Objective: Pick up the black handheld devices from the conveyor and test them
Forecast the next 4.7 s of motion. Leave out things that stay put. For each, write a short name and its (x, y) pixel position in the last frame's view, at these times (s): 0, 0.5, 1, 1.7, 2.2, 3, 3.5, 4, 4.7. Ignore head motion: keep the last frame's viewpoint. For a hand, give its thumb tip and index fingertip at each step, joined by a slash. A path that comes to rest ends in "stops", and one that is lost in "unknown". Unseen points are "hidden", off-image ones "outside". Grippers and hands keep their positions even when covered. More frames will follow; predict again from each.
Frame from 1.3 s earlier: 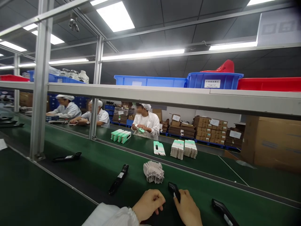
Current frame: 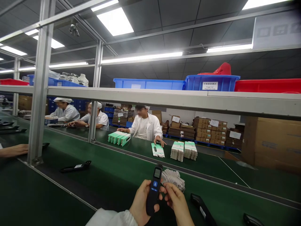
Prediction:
black handheld thermometer: (154, 190) (164, 185) (163, 193) (168, 197) (176, 207) stops
black handheld thermometer: (76, 168) (76, 168) (76, 168) (76, 168) (76, 168) (124, 180) (150, 186) (162, 182) (162, 194)
left hand: (153, 176)/(160, 182) (166, 190)/(161, 176) (142, 173)/(150, 180) (152, 178)/(154, 185) (153, 186)/(153, 189) (126, 182)/(128, 177) (149, 174)/(157, 175) (164, 188)/(160, 174) (146, 175)/(151, 181)
right hand: (167, 183)/(163, 185) (168, 180)/(161, 178) (166, 183)/(160, 183) (165, 202)/(166, 192) (153, 212)/(149, 210) (154, 207)/(152, 209) (164, 185)/(159, 190) (169, 178)/(161, 178) (167, 183)/(160, 185)

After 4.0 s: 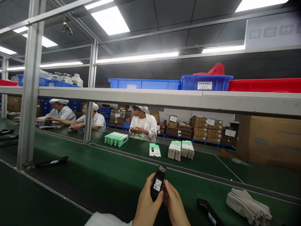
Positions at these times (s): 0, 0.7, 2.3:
black handheld thermometer: (158, 183) (159, 195) (190, 206)
left hand: (161, 189)/(157, 174) (143, 176)/(148, 182) unknown
right hand: (166, 178)/(158, 178) (164, 183)/(157, 186) unknown

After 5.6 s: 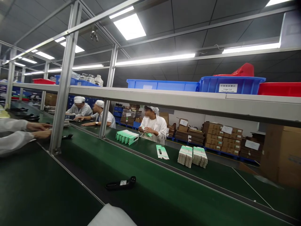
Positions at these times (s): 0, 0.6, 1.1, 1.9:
black handheld thermometer: (121, 184) (136, 186) (153, 186) (170, 188)

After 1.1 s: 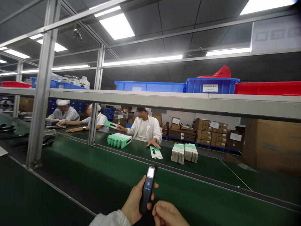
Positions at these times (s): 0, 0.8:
black handheld thermometer: (148, 188) (164, 188)
left hand: (148, 175)/(156, 184) (165, 189)/(163, 179)

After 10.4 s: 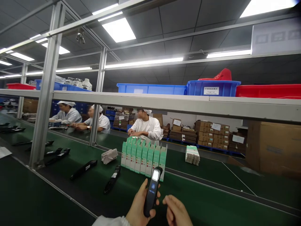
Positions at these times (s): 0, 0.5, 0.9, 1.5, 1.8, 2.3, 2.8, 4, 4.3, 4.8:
black handheld thermometer: (153, 190) (160, 186) (167, 197) (169, 204) (174, 201) (194, 212) outside stops
black handheld thermometer: (112, 180) (112, 180) (112, 180) (147, 189) (157, 196) (168, 190) (171, 201) (177, 201) (185, 206) (204, 219)
black handheld thermometer: (84, 169) (84, 169) (84, 169) (84, 169) (84, 169) (84, 169) (116, 185) (162, 201) (170, 191) (173, 203)
left hand: (150, 178)/(158, 185) (165, 192)/(160, 178) (156, 183)/(156, 177) (142, 187)/(147, 185) (153, 182)/(160, 189) (169, 198)/(163, 184) (128, 183)/(131, 172) (157, 187)/(162, 193) (169, 201)/(163, 184) (143, 177)/(149, 184)
right hand: (169, 192)/(164, 202) (174, 185)/(167, 186) (173, 188)/(166, 187) (172, 188)/(165, 195) (170, 203)/(171, 200) (172, 188)/(164, 187) (174, 190)/(166, 190) (171, 201)/(174, 193) (172, 186)/(163, 187) (171, 190)/(164, 191)

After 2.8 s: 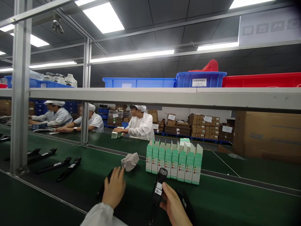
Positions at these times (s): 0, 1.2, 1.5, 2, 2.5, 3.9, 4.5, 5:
black handheld thermometer: (158, 193) (168, 191) (174, 195) (189, 206) stops
black handheld thermometer: (107, 184) (148, 194) (154, 184) (156, 196) (159, 199) (185, 206) stops
black handheld thermometer: (69, 169) (69, 169) (69, 169) (69, 169) (69, 169) (140, 187) (154, 188) (156, 194)
black handheld thermometer: (54, 166) (54, 166) (54, 166) (54, 166) (54, 166) (54, 166) (54, 166) (118, 184)
left hand: (121, 180)/(125, 169) (149, 181)/(155, 186) (161, 193)/(155, 177) (136, 173)/(142, 179) (146, 184)/(147, 187) (144, 175)/(152, 180) (155, 184)/(156, 178) (115, 189)/(119, 182)
right hand: (165, 181)/(159, 182) (164, 192)/(167, 184) (164, 179)/(155, 180) (163, 182)/(157, 183) (158, 200)/(160, 192) (156, 189)/(153, 190) (162, 182)/(156, 181) (163, 182)/(158, 183)

